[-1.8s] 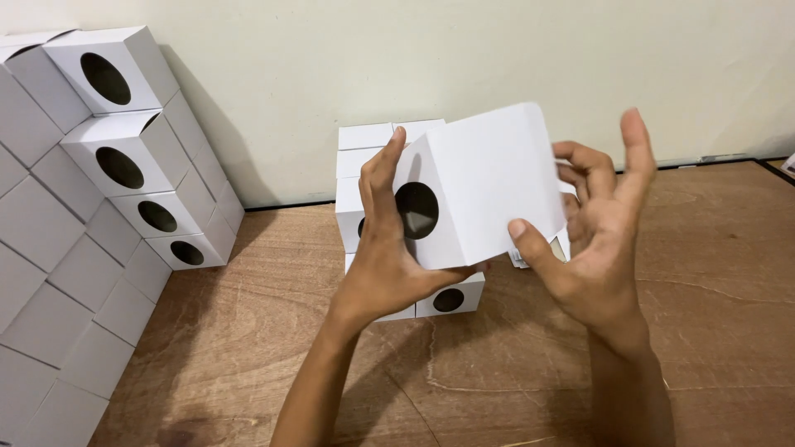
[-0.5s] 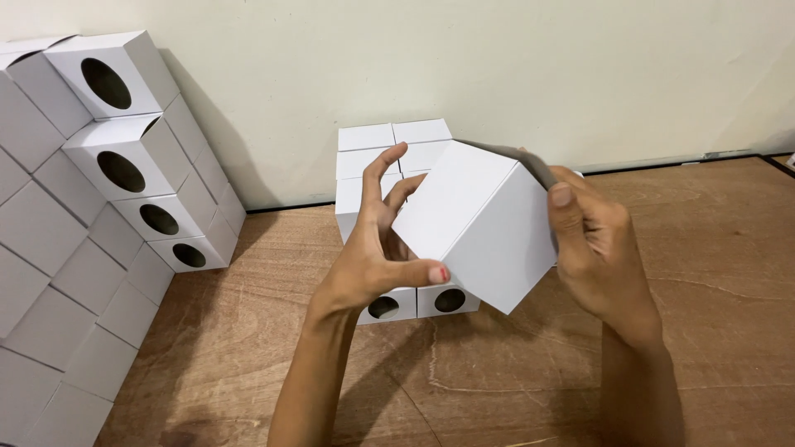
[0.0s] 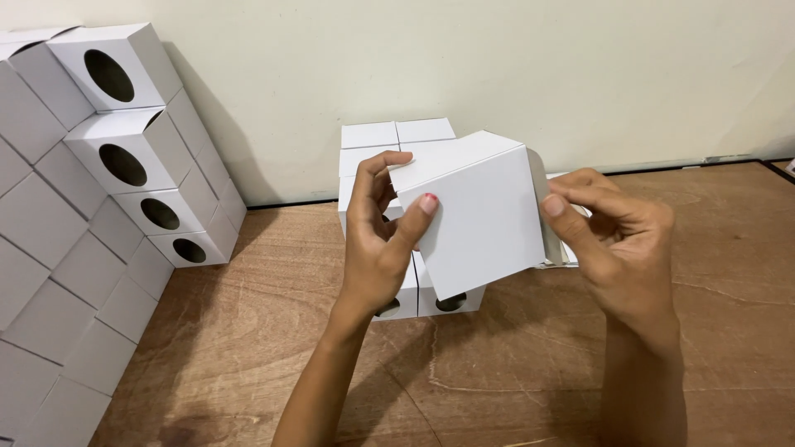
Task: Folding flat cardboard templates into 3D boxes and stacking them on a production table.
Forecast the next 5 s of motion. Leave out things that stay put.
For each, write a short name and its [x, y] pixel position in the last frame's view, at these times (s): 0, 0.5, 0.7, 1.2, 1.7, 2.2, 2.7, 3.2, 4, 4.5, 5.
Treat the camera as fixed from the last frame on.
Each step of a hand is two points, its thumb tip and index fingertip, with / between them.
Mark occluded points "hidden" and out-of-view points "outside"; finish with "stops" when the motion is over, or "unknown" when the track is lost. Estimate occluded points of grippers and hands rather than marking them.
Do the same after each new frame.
white cardboard box with oval window: [472, 214] [460, 221] [456, 217] [476, 238] [510, 221] [522, 281] [491, 319] [464, 323] [454, 314] [464, 305] [474, 315]
left hand: [426, 199]/[410, 162] [423, 201]/[407, 150] [433, 197]/[400, 142] [500, 275]/[490, 204] [481, 243]/[495, 239] [469, 221]/[490, 211] [479, 249]/[498, 258] [483, 245]/[477, 265] [447, 228]/[476, 236] [423, 224]/[468, 235] [474, 236]/[479, 248]
right hand: [547, 205]/[541, 186] [559, 210]/[543, 199] [560, 208]/[547, 198] [516, 223]/[517, 161] [541, 213]/[562, 214] [540, 228]/[563, 231] [506, 266]/[501, 251] [498, 257]/[494, 254] [504, 244]/[504, 243] [525, 234]/[518, 249] [512, 245]/[510, 244]

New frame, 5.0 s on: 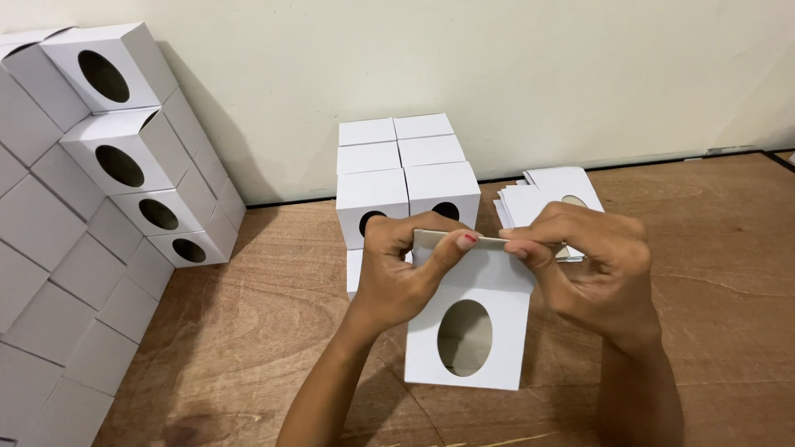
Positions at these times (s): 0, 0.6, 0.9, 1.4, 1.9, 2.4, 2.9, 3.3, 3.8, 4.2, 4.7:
white cardboard box with oval window: [470, 313] [452, 324] [456, 332] [481, 298] [496, 256] [465, 175] [457, 165] [473, 171] [511, 191] stops
left hand: [469, 234]/[474, 245] [476, 243]/[468, 261] [449, 244]/[470, 261] [439, 270]/[470, 192] [482, 299]/[436, 158] [438, 208]/[409, 170] [442, 186]/[449, 201] [488, 206]/[491, 234] [519, 232]/[532, 260] [501, 217]/[509, 249] [505, 223]/[500, 234]
right hand: [507, 241]/[505, 241] [487, 241]/[489, 253] [503, 266]/[495, 258] [549, 228]/[548, 229] [633, 240]/[608, 233] [664, 218]/[595, 162] [581, 226]/[603, 181] [597, 215]/[596, 176] [610, 245]/[572, 192] [584, 226]/[575, 206] [602, 259]/[600, 233]

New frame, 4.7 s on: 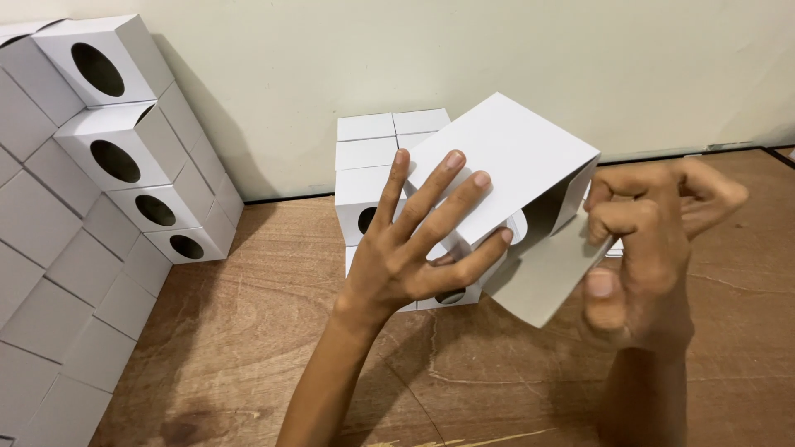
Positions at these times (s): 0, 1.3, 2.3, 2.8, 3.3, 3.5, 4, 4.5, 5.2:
white cardboard box with oval window: [509, 186] [517, 192] [533, 242] [504, 233] [477, 225] [451, 221] [391, 235] [384, 240] [381, 241]
left hand: [507, 220]/[503, 232] [475, 242]/[486, 273] [498, 282]/[476, 218] [469, 277]/[437, 154] [434, 210]/[427, 156] [416, 215]/[410, 165] [361, 264]/[351, 205] [353, 265]/[346, 212] [349, 268]/[343, 210]
right hand: [607, 258]/[604, 231] [554, 249]/[652, 191] [628, 204]/[602, 171] [583, 283]/[585, 142] [548, 199]/[518, 150] [506, 207]/[495, 159] [424, 257]/[417, 208] [409, 259]/[403, 216] [405, 259]/[397, 218]

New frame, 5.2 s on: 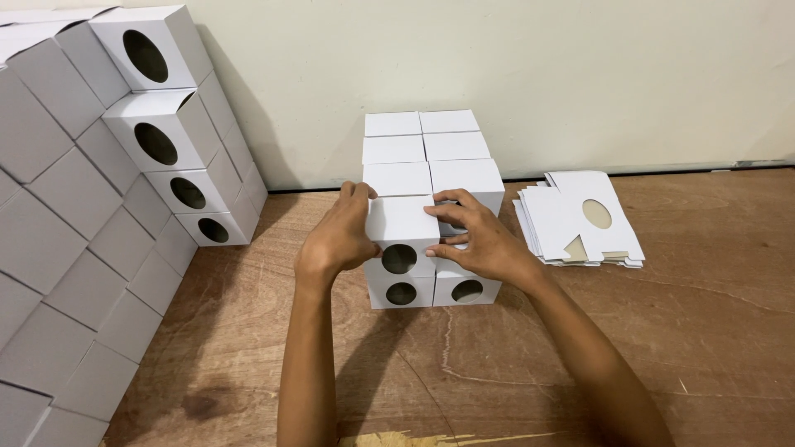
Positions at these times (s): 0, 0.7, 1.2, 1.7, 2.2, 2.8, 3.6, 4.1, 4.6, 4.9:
flat white cardboard box template: [581, 219] [581, 219] [581, 219] [581, 219] [581, 219] [471, 199] [487, 165] [523, 107] [519, 112] [554, 167]
left hand: [374, 259]/[371, 202] [374, 259]/[374, 202] [373, 259]/[374, 209] [413, 245]/[370, 183] [495, 218]/[493, 210] [457, 227]/[428, 218] [465, 212]/[436, 193] [470, 155]/[471, 151] [461, 204]/[483, 195] [511, 277]/[547, 189]
right hand: [430, 254]/[424, 214] [430, 254]/[426, 214] [430, 253]/[426, 215] [440, 249]/[444, 201] [547, 212]/[542, 190] [506, 214]/[529, 206] [525, 196]/[540, 189] [585, 153]/[587, 131] [488, 225]/[551, 111] [503, 301]/[548, 140]

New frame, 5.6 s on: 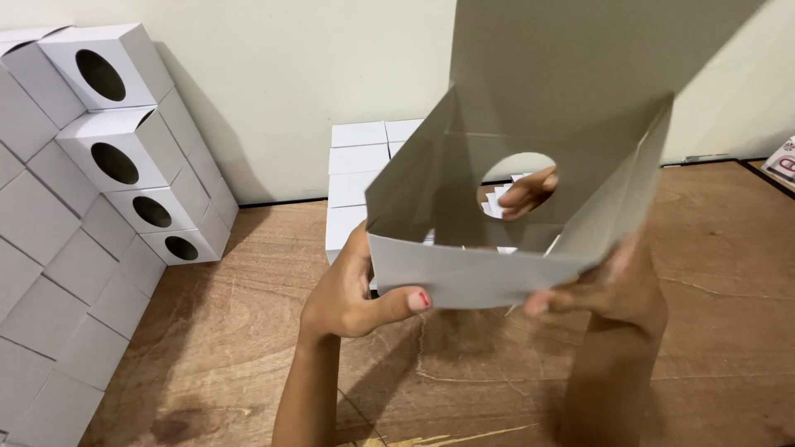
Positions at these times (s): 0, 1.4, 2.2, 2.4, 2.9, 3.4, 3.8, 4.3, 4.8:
flat white cardboard box template: [515, 186] [464, 207] [478, 208] [481, 195] [475, 182] [478, 165] [491, 161] [468, 149] [486, 161]
left hand: [425, 293]/[430, 214] [331, 180]/[361, 180] [348, 188]/[359, 201] [352, 189]/[358, 221] [347, 187]/[357, 223] [346, 188]/[365, 203] [359, 194]/[376, 212] [338, 182]/[346, 213] [348, 192]/[373, 171]
right hand: [546, 307]/[552, 254] [563, 177]/[568, 164] [579, 176]/[584, 197] [587, 175]/[569, 161] [584, 173]/[580, 138] [586, 166]/[572, 165] [592, 160]/[604, 216] [585, 173]/[581, 148] [587, 162]/[582, 162]

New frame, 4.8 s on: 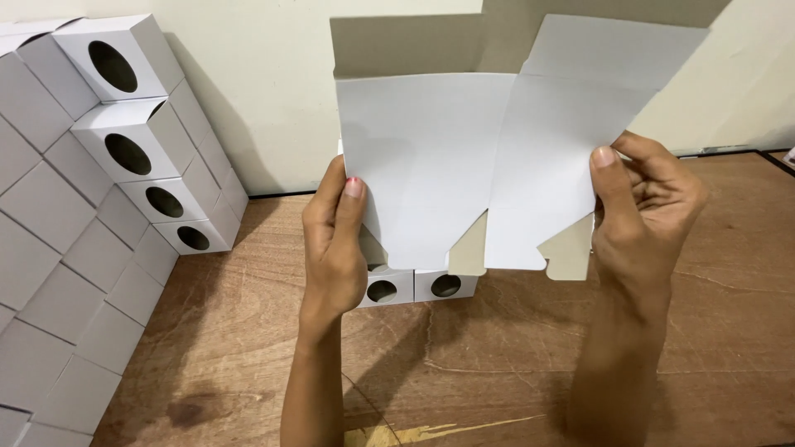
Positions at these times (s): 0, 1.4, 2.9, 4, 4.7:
flat white cardboard box template: [494, 149] [453, 155] [455, 182] [470, 150] [470, 148]
left hand: [354, 181]/[379, 160] [356, 181]/[401, 162] [330, 169]/[353, 158] [343, 173]/[363, 152] [344, 177]/[349, 212]
right hand: [600, 150]/[594, 150] [455, 225]/[476, 191] [575, 167]/[574, 124] [592, 162]/[600, 129] [590, 162]/[593, 151]

